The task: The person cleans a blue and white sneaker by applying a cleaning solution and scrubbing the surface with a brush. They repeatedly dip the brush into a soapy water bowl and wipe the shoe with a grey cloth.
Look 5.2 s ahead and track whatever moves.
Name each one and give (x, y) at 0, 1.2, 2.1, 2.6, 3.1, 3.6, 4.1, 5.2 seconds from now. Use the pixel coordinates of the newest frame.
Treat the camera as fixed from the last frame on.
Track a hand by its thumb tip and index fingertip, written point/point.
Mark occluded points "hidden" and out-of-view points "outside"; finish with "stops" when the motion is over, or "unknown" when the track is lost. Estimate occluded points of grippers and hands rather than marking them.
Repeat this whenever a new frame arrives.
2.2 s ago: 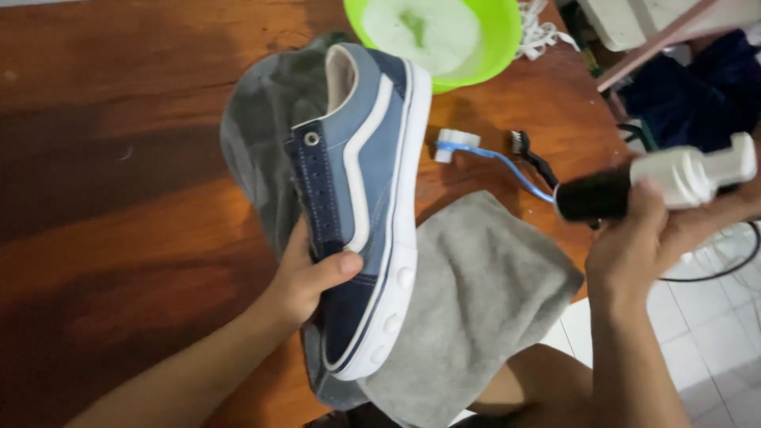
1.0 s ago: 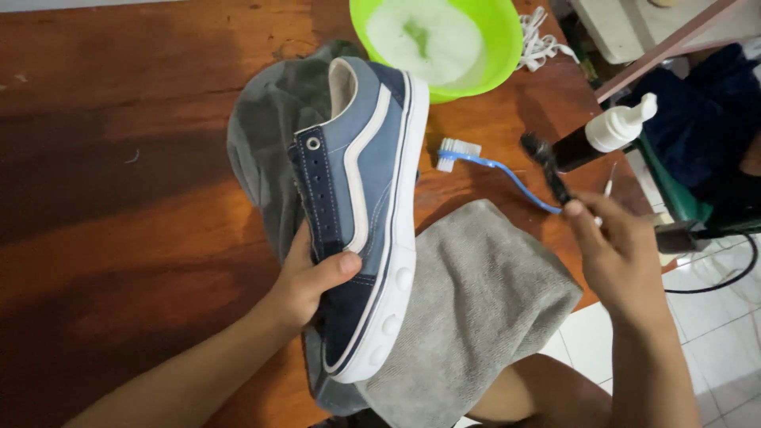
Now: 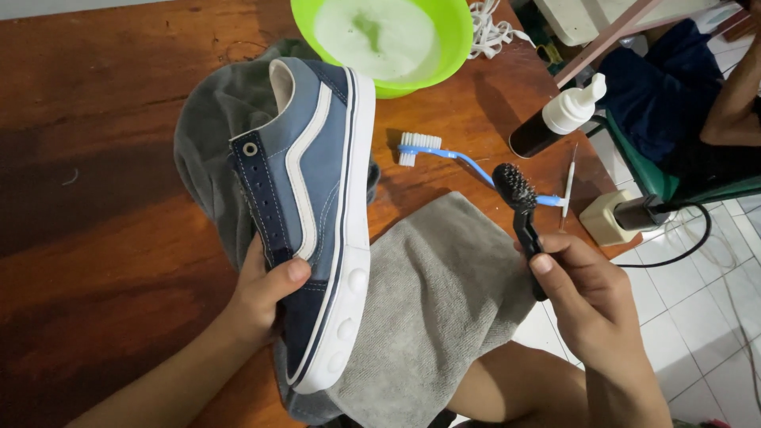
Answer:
blue and white sneaker: (309, 220) (312, 217) (314, 217) (324, 216) (322, 215) (326, 211) (333, 212) (326, 213)
black scrubbing brush: (528, 235) (500, 243) (474, 281) (447, 281) (457, 280) (456, 314) (466, 325) (480, 299)
left hand: (307, 263)/(313, 211) (307, 262)/(311, 212) (314, 276)/(313, 206) (325, 287)/(314, 212) (325, 275)/(314, 205) (330, 271)/(312, 203) (341, 279)/(315, 201) (343, 290)/(312, 202)
right hand: (539, 260)/(520, 250) (514, 267)/(502, 255) (477, 297)/(459, 266) (417, 295)/(419, 282) (419, 307)/(422, 291) (404, 353)/(411, 330) (402, 353)/(407, 337) (410, 332)/(421, 309)

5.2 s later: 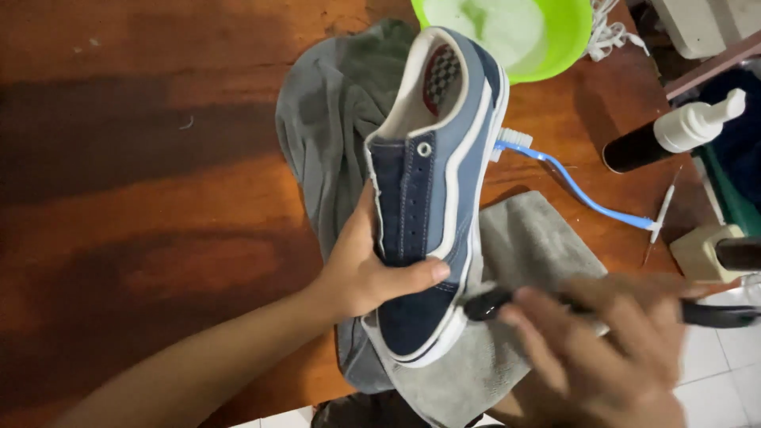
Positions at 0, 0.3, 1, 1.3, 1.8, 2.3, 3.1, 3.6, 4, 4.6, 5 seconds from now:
blue and white sneaker: (434, 194) (433, 194) (436, 194) (435, 191) (440, 195) (450, 194) (442, 192) (440, 189) (435, 188) (441, 188) (447, 193)
black scrubbing brush: (589, 307) (593, 316) (592, 330) (586, 333) (570, 337) (565, 329) (576, 301) (560, 331) (559, 319) (570, 309) (573, 307)
left hand: (442, 271)/(417, 181) (442, 266)/(416, 176) (445, 271)/(414, 181) (444, 270)/(414, 178) (446, 276)/(411, 172) (450, 282)/(413, 168) (452, 277)/(404, 162) (449, 283)/(395, 160) (447, 279)/(393, 158) (448, 282)/(397, 161) (454, 285)/(403, 164)
right hand: (502, 325)/(516, 306) (525, 313)/(537, 311) (526, 332)/(539, 314) (519, 336)/(545, 325) (485, 353)/(502, 336) (488, 375)/(484, 344) (511, 300)/(526, 306) (488, 313)/(513, 332) (495, 302)/(519, 328) (502, 288)/(524, 314) (504, 300)/(531, 320)

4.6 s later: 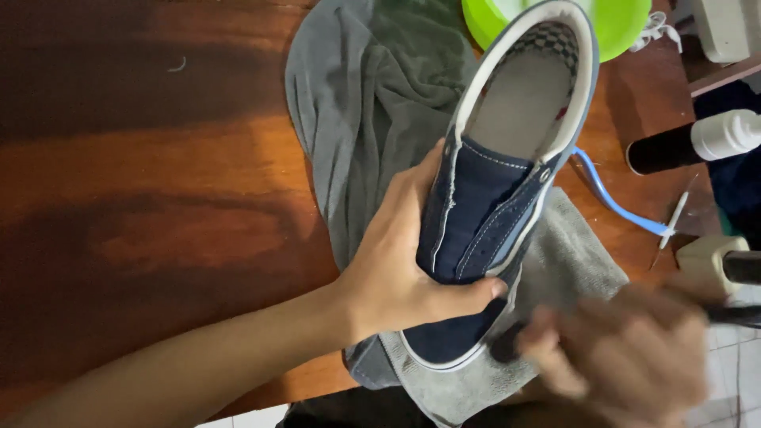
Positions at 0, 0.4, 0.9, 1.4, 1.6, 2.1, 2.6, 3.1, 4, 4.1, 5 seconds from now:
blue and white sneaker: (499, 181) (505, 186) (503, 190) (507, 188) (504, 188) (506, 185) (505, 191) (498, 184) (483, 175) (465, 165) (489, 179)
black scrubbing brush: (624, 328) (629, 326) (636, 321) (640, 340) (642, 326) (653, 324) (611, 375) (636, 319) (622, 294) (614, 326) (622, 359)
left hand: (495, 288)/(446, 142) (500, 292)/(454, 147) (502, 293)/(455, 146) (503, 291)/(454, 148) (502, 290)/(454, 145) (504, 288)/(454, 146) (503, 287)/(447, 147) (502, 281)/(449, 144) (486, 265)/(447, 159) (480, 253)/(438, 146) (493, 277)/(445, 167)
right hand: (546, 297)/(565, 325) (549, 311)/(573, 333) (553, 300)/(576, 319) (549, 308)/(569, 334) (549, 309)/(564, 322) (549, 315)/(567, 326) (516, 349)/(539, 377) (546, 308)/(577, 339) (556, 300)/(566, 291) (543, 314)/(553, 312) (543, 330)/(554, 350)

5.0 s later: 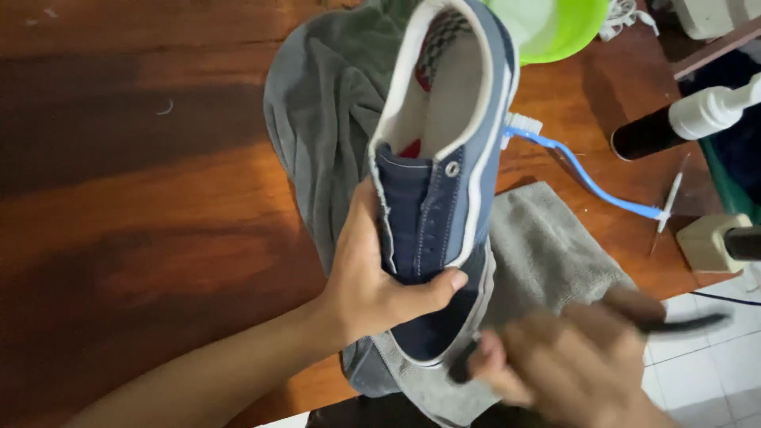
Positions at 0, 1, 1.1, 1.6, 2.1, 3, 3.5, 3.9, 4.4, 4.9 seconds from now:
blue and white sneaker: (442, 178) (422, 169) (411, 171) (432, 180) (452, 197) (472, 202) (472, 202) (479, 199) (468, 198) (466, 203)
black scrubbing brush: (589, 340) (605, 303) (623, 300) (630, 279) (593, 322) (612, 307) (613, 295) (648, 253) (659, 263) (621, 324)
left hand: (456, 272)/(401, 171) (431, 252)/(394, 165) (426, 251)/(389, 169) (432, 265)/(412, 180) (438, 283)/(420, 194) (457, 292)/(441, 192) (464, 293)/(445, 182) (468, 295)/(450, 177) (463, 288)/(439, 183) (464, 287)/(436, 175)
right hand: (510, 319)/(527, 338) (513, 315)/(531, 322) (533, 295)/(552, 312) (546, 290)/(561, 303) (514, 319)/(528, 328) (541, 308)/(550, 320) (542, 287)/(559, 301) (568, 256)/(578, 275) (551, 270)/(560, 289) (522, 316)/(542, 333)

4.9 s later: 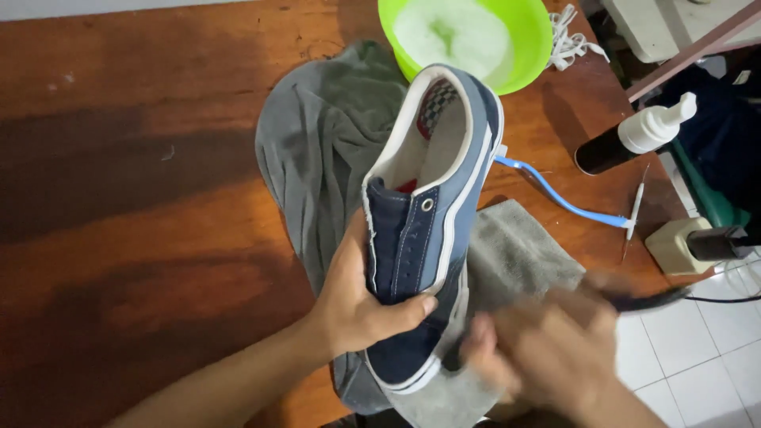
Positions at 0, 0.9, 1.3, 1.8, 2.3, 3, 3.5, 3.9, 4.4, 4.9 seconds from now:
blue and white sneaker: (428, 224) (429, 225) (436, 222) (434, 223) (409, 216) (414, 223) (427, 226) (420, 220) (428, 221) (418, 223)
black scrubbing brush: (565, 321) (575, 284) (581, 262) (592, 279) (573, 297) (551, 308) (562, 300) (557, 267) (554, 265) (542, 287)
left hand: (429, 297)/(402, 201) (432, 301)/(411, 205) (432, 303)/(408, 214) (433, 301)/(406, 215) (415, 287)/(387, 204) (416, 319)/(397, 221) (413, 320)/(401, 235) (415, 318)/(400, 236) (417, 321)/(405, 236) (419, 320)/(392, 237)
right hand: (482, 320)/(502, 335) (514, 272)/(524, 288) (511, 264)/(523, 282) (510, 275)/(519, 291) (501, 297)/(517, 313) (487, 302)/(501, 317) (511, 290)/(519, 305) (502, 269)/(513, 287) (508, 270)/(517, 286) (501, 273)/(509, 296)

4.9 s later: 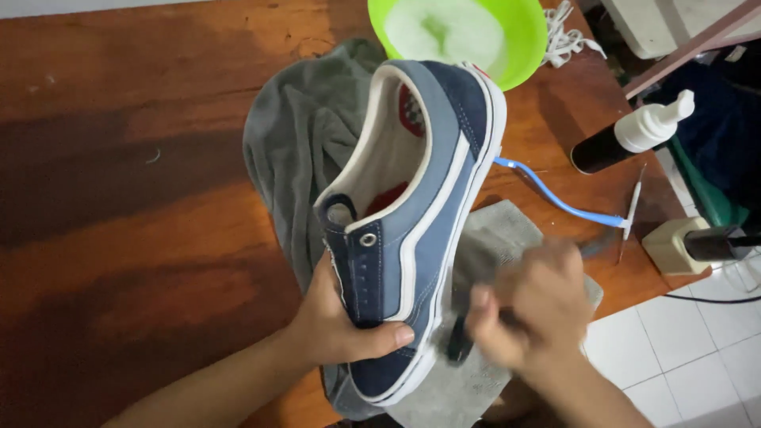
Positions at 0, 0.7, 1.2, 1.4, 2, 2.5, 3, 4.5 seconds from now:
blue and white sneaker: (404, 226) (387, 223) (384, 218) (391, 223) (382, 217) (380, 214) (388, 214) (379, 177)
black scrubbing brush: (529, 291) (535, 269) (527, 262) (521, 284) (528, 254) (531, 266) (522, 290) (575, 246)
left hand: (405, 326)/(378, 241) (405, 320)/(371, 232) (406, 315)/(368, 224) (407, 318)/(371, 228) (409, 310)/(368, 217) (399, 309)/(362, 227) (400, 303)/(362, 219) (384, 215)/(373, 161)
right hand: (486, 278)/(496, 301) (497, 249)/(507, 286) (492, 244)/(503, 280) (487, 260)/(497, 294) (494, 235)/(505, 272) (496, 258)/(504, 282) (479, 288)/(489, 300) (545, 254)/(539, 235)

